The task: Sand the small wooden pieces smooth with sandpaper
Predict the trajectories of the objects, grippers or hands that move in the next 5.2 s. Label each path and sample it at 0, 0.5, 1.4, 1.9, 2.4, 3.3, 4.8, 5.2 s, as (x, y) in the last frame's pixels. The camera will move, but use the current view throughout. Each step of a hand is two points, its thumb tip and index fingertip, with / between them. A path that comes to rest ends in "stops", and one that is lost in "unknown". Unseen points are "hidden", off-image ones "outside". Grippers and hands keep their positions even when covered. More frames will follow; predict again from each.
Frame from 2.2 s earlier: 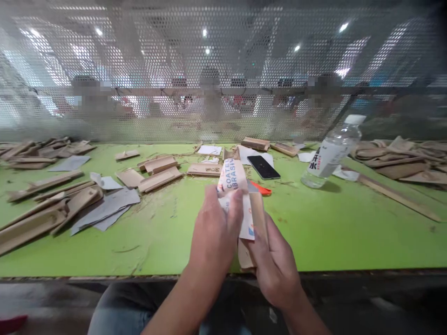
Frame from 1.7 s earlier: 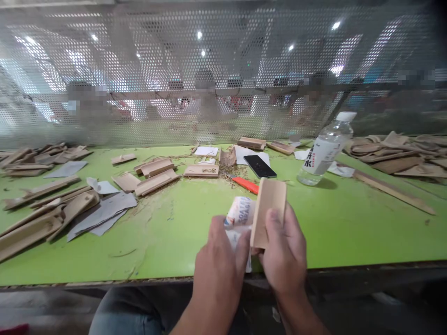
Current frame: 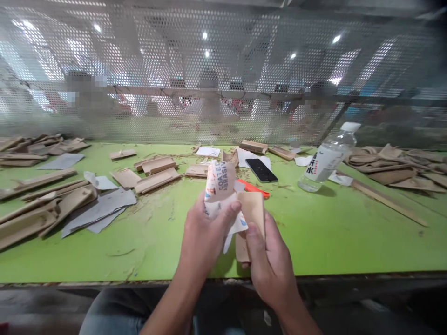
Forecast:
small curved bamboo piece: (251, 226) (262, 214) (253, 214) (256, 219) (252, 228) (264, 216) (265, 216) (255, 219)
sandpaper sheet with white printed back: (223, 197) (238, 225) (231, 217) (238, 203) (229, 186) (249, 214) (229, 210) (199, 191)
left hand: (239, 201)/(227, 199) (249, 230)/(245, 227) (246, 222)/(239, 221) (244, 210)/(239, 211) (241, 191)/(237, 192) (247, 224)/(243, 233) (231, 218)/(229, 221) (247, 213)/(248, 208)
right hand: (251, 221)/(242, 205) (262, 211)/(257, 202) (253, 213)/(250, 197) (253, 215)/(248, 201) (254, 220)/(251, 204) (254, 214)/(252, 197) (266, 209)/(261, 197) (256, 216)/(250, 201)

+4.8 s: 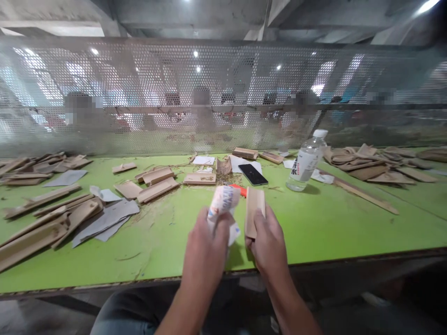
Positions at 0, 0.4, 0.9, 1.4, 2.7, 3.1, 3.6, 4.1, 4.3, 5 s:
small curved bamboo piece: (256, 213) (246, 215) (243, 219) (240, 219) (230, 221) (223, 213) (204, 205) (202, 210) (194, 209) (177, 239)
sandpaper sheet with white printed back: (225, 210) (197, 196) stops
left hand: (225, 217)/(224, 220) (238, 210)/(239, 206) (235, 213)/(240, 209) (234, 223)/(237, 209) (229, 224)/(233, 219) (218, 216)/(221, 212) (205, 213)/(203, 212) (204, 216)/(200, 214) (197, 214)/(193, 212) (188, 212)/(186, 220)
right hand: (254, 206)/(252, 197) (245, 212)/(242, 201) (243, 215)/(236, 205) (239, 214)/(233, 205) (231, 215)/(222, 220) (219, 229)/(219, 209) (219, 225)/(220, 226) (219, 226)/(222, 242) (224, 223)/(227, 236) (199, 208)/(211, 192)

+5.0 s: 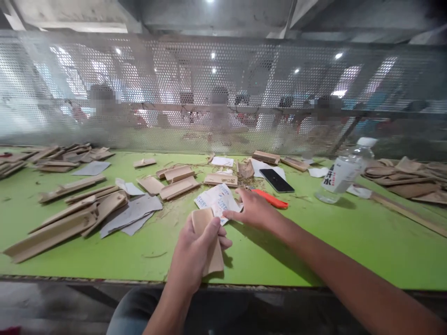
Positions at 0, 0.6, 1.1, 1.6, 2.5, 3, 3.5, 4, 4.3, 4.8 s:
small curved bamboo piece: (209, 242) (211, 242) (205, 240) (208, 227) (207, 230) (208, 230) (204, 237) (208, 232) (206, 235) (208, 232)
sandpaper sheet with white printed back: (218, 201) (215, 205) (224, 194) (231, 214) (225, 196) (229, 198) (225, 209) (230, 199) (228, 205) (230, 199)
left hand: (223, 215)/(215, 222) (217, 215)/(217, 227) (212, 213)/(209, 228) (211, 217)/(209, 223) (209, 202)/(203, 219) stops
right hand: (224, 211)/(234, 194) (224, 232)/(218, 205) (241, 187)/(234, 187) (234, 190)/(229, 194) (232, 212)/(216, 208) (228, 214)/(219, 213) (221, 235)/(217, 238) (224, 220)/(217, 222) (224, 226)/(216, 226) (227, 215)/(219, 212)

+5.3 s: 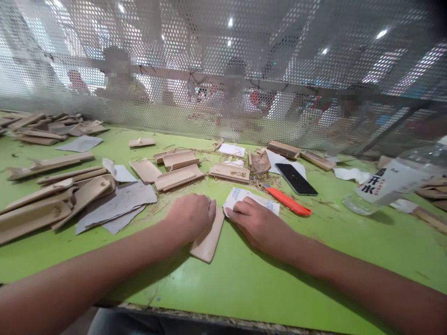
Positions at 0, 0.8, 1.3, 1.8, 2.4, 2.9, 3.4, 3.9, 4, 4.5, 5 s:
small curved bamboo piece: (210, 235) (208, 238) (201, 243) (201, 246) (204, 245) (209, 235) (208, 238) (198, 247) (199, 246) (198, 248) (211, 234)
sandpaper sheet with white printed back: (249, 201) (244, 208) (237, 228) (240, 227) (241, 223) (247, 202) (244, 208) (236, 237) (236, 225) (234, 235) (241, 201)
right hand: (234, 216)/(227, 214) (229, 234)/(222, 237) (227, 256)/(220, 256) (229, 254)/(216, 249) (230, 242)/(216, 239) (231, 227)/(222, 225) (229, 233)/(218, 228) (227, 273)/(213, 266) (227, 262)/(212, 255) (228, 279)/(206, 265) (239, 212)/(239, 216)

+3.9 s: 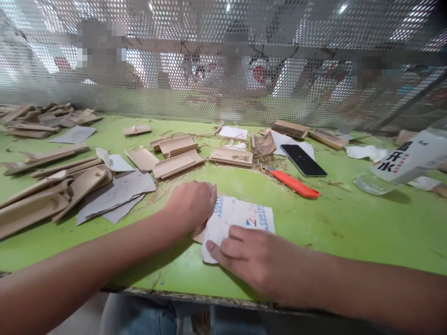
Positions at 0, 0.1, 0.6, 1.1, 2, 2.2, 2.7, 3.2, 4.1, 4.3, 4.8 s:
small curved bamboo piece: (200, 234) (200, 233) (199, 235) (212, 220) (211, 224) (211, 224) (212, 221) (207, 230) (219, 203) (225, 202) (238, 203)
sandpaper sheet with white printed back: (237, 223) (237, 212) (235, 221) (241, 186) (246, 193) (250, 189) (250, 185) (246, 210) (250, 175) (260, 167) (260, 167)
left hand: (212, 187)/(204, 203) (212, 189)/(204, 202) (212, 186)/(204, 201) (212, 186)/(204, 203) (212, 188)/(204, 204) (212, 188)/(204, 204) (212, 187)/(204, 204) (212, 187)/(204, 202) (217, 168)/(210, 191) (223, 168)/(212, 189) (232, 177)/(225, 194)
right hand: (228, 258)/(215, 252) (229, 248)/(214, 241) (230, 264)/(207, 252) (240, 197)/(241, 201) (228, 214)/(228, 220) (229, 210)/(229, 218) (236, 207)/(235, 215) (229, 250)/(226, 257) (235, 183)/(245, 185) (226, 207)/(251, 223) (242, 179)/(246, 199)

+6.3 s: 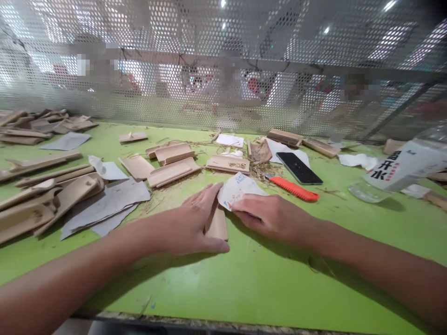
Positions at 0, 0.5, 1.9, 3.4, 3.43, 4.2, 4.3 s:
small curved bamboo piece: (217, 221) (217, 224) (212, 226) (212, 230) (215, 232) (215, 232) (213, 235)
sandpaper sheet with white printed back: (240, 192) (235, 195) (237, 203) (237, 202) (236, 197) (235, 197) (237, 202)
left hand: (229, 245)/(220, 182) (230, 240)/(217, 179) (229, 246)/(216, 176) (229, 249)/(218, 172) (229, 249)/(217, 172) (234, 256)/(218, 174) (234, 257)/(217, 175)
right hand: (237, 217)/(231, 217) (229, 220)/(227, 224) (227, 231)/(224, 236) (221, 232)/(222, 239) stops

